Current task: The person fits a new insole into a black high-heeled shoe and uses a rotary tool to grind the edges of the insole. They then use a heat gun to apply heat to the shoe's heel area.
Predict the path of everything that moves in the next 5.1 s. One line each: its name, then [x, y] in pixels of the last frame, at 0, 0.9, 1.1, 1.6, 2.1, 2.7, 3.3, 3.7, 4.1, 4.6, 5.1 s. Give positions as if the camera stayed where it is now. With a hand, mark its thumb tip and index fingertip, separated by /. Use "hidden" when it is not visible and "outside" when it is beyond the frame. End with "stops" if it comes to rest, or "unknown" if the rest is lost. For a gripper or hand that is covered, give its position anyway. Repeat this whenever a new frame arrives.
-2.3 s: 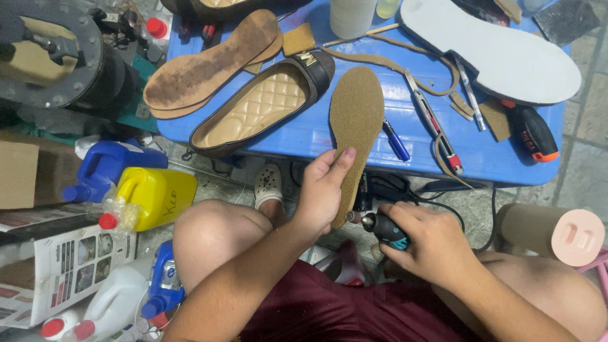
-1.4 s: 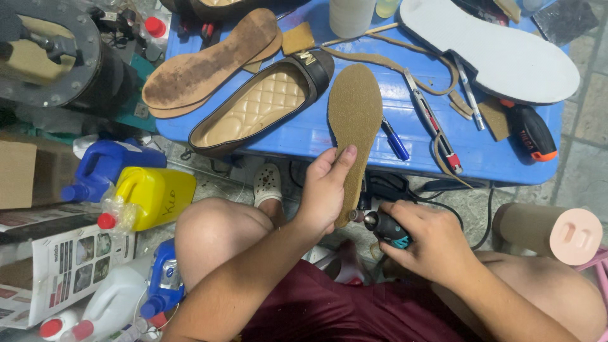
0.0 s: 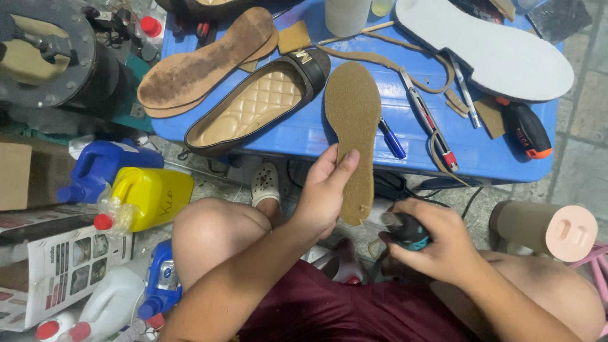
tan rubber sole cutout: [353, 136] [352, 173] [335, 172] [365, 218] [364, 212] [362, 212] [360, 208] stops
teal rotary tool: [411, 234] [456, 227] [454, 222] [423, 222] [416, 223] [417, 225] [416, 225] [416, 224] [415, 224] [412, 228] [415, 221]
left hand: [353, 154]/[362, 146] [428, 262]/[419, 220] [416, 260]/[401, 235] [370, 201]/[371, 200] [363, 189]/[361, 199] [361, 186]/[361, 200] [358, 181]/[357, 196] stops
right hand: [389, 242]/[394, 211] [427, 251]/[434, 212] [428, 243]/[431, 205] [397, 236]/[400, 205] [393, 238]/[393, 210] [395, 237]/[396, 207] [393, 235]/[397, 207] [392, 236]/[396, 206] [392, 236]/[396, 206] [391, 240]/[391, 208] [393, 234]/[398, 205]

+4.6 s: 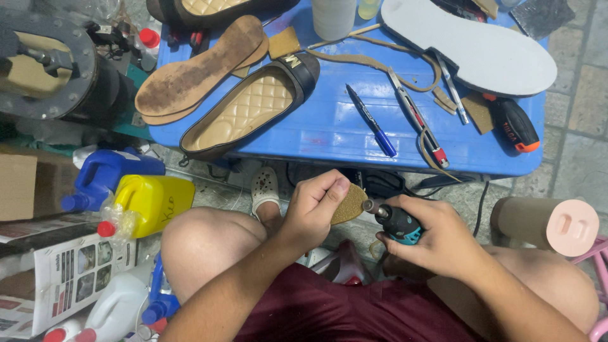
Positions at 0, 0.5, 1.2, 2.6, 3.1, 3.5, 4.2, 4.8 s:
tan rubber sole cutout: [349, 206] [350, 208] [349, 204] [345, 206] [342, 217] [342, 217] [341, 212] [340, 212]
teal rotary tool: [403, 228] [406, 221] [397, 232] [405, 217] [399, 211] [395, 217] [382, 232] [381, 232]
left hand: [344, 181]/[347, 196] [345, 181]/[347, 199] [344, 178]/[345, 196] [339, 180]/[333, 174] [343, 173]/[345, 172] [342, 171]/[345, 171] [340, 169]/[345, 172] [338, 167]/[343, 170]
right hand: [383, 241]/[382, 209] [385, 235]/[389, 206] [379, 246]/[379, 212] [382, 228]/[387, 197] [379, 222]/[385, 189] [378, 228]/[381, 194] [371, 245]/[369, 211] [372, 246]/[370, 211]

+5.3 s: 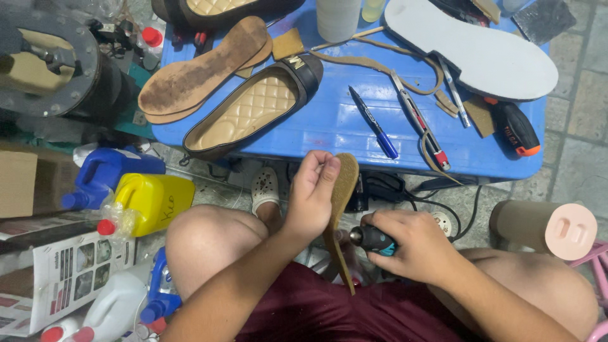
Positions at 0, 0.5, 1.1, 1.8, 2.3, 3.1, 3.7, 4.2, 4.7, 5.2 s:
tan rubber sole cutout: [337, 211] [377, 107] [365, 117] [365, 117] [345, 108] [258, 146] [333, 211] [397, 166] [362, 183] [354, 193]
teal rotary tool: [380, 242] [475, 201] [499, 189] [499, 184] [468, 137] [445, 123] [458, 140] stops
brown flat shoe with gold buckle: [253, 105] [253, 105] [253, 105] [253, 105] [253, 105] [253, 105] [253, 105] [298, 110] [343, 183] [341, 203]
left hand: [333, 162]/[338, 165] [387, 73]/[372, 68] [440, 196]/[438, 161] [448, 252]/[450, 190] [348, 190]/[327, 132] [200, 115]/[207, 105] [314, 140]/[316, 128] [319, 144]/[299, 63] [370, 223]/[344, 141] [382, 237]/[344, 157]
right hand: [373, 252]/[368, 224] [459, 199]/[461, 172] [527, 160]/[509, 143] [524, 165]/[505, 129] [442, 160]/[491, 102] [431, 137]/[459, 94] [356, 216]/[344, 180] [451, 145]/[383, 125] [385, 224]/[368, 167] [375, 239]/[362, 183]

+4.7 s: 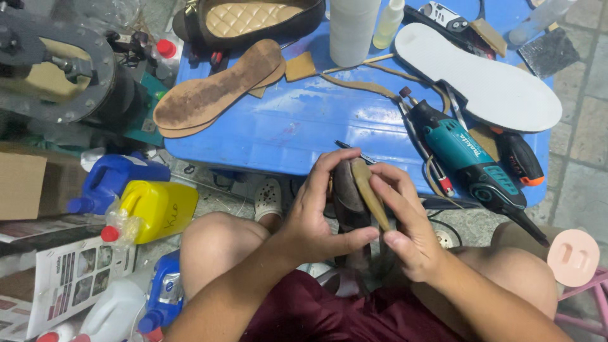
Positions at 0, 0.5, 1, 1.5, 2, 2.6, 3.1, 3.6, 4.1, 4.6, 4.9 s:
tan rubber sole cutout: [371, 197] [363, 206] [352, 200] [305, 182] [308, 178] [316, 191] [344, 203] [360, 195] [383, 200] [412, 229] [422, 229]
brown flat shoe with gold buckle: [348, 195] [346, 215] [339, 207] [304, 216] [306, 214] [311, 226] [333, 234] [377, 186] [380, 186] [382, 216] [394, 220]
left hand: [373, 235]/[349, 154] [385, 249]/[350, 170] [375, 240]/[348, 162] [268, 169]/[271, 108] [258, 172]/[265, 111] [277, 185]/[285, 119] [320, 192]/[335, 123] [345, 185]/[344, 145] [314, 201]/[316, 157] [312, 236]/[353, 196] [361, 244]/[368, 208]
right hand: [388, 236]/[372, 179] [378, 251]/[365, 195] [367, 249]/[356, 192] [345, 270]/[345, 198] [347, 259]/[356, 198] [376, 235]/[363, 222] [373, 243]/[360, 203] [384, 238]/[401, 178] [425, 234]/[436, 181] [419, 249]/[432, 202] [423, 247]/[434, 207]

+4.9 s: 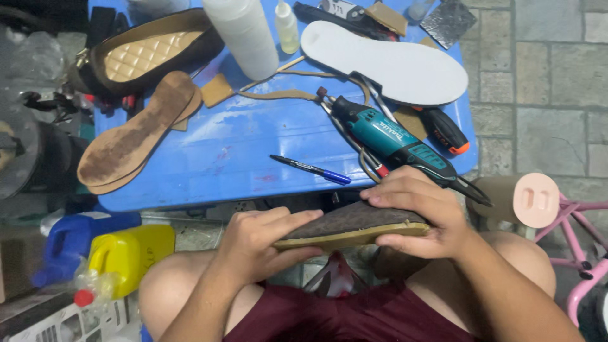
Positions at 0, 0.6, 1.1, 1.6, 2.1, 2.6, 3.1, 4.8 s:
tan rubber sole cutout: [347, 237] [353, 233] [351, 241] [367, 257] [362, 217] hidden hidden [235, 147]
brown flat shoe with gold buckle: [344, 219] [345, 220] [363, 217] [353, 230] [346, 199] [224, 155] [218, 144] [194, 130]
blue marker pen: [310, 170] [310, 170] [310, 170] [310, 170] [310, 170] [303, 161] [298, 154] [325, 150]
left hand: [319, 250]/[317, 212] [332, 247]/[324, 234] [342, 254]/[337, 234] [344, 260]/[339, 230] [352, 240]/[334, 226] [251, 181]/[241, 162] [254, 165]/[235, 148] unknown
right hand: [377, 241]/[376, 199] [360, 236]/[364, 201] [364, 253]/[385, 178] [363, 276]/[362, 215] [386, 199]/[361, 163] [296, 154]/[296, 113] [288, 165]/[288, 138] [514, 321]/[531, 320]

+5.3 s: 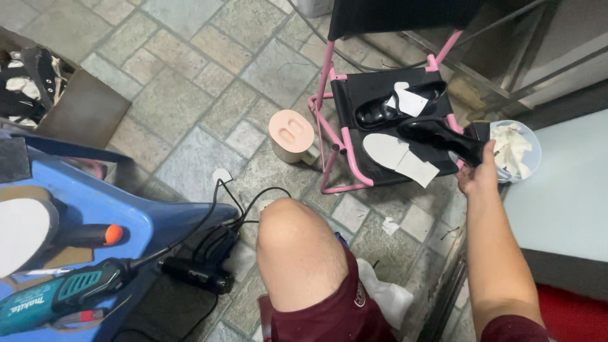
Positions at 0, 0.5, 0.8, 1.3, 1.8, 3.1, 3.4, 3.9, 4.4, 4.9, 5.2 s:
teal rotary tool: [43, 299] [43, 299] [43, 299] [43, 299] [43, 299] [43, 299] [43, 299] [43, 299] [43, 299] [15, 307] [31, 272]
black high-heeled shoe: [445, 140] [395, 183] [301, 264] outside outside outside outside outside outside outside outside
black square rubber piece: [12, 159] [12, 159] [12, 159] [12, 159] [12, 159] [48, 108] outside outside outside outside outside
right hand: [492, 135]/[475, 139] [520, 103]/[537, 88] [327, 165]/[299, 103] [131, 306]/[111, 291] [152, 295]/[132, 292] [70, 89]/[75, 82] [26, 149]/[22, 129] outside/[90, 340] outside [88, 313]/[36, 303] [88, 270]/[19, 270]

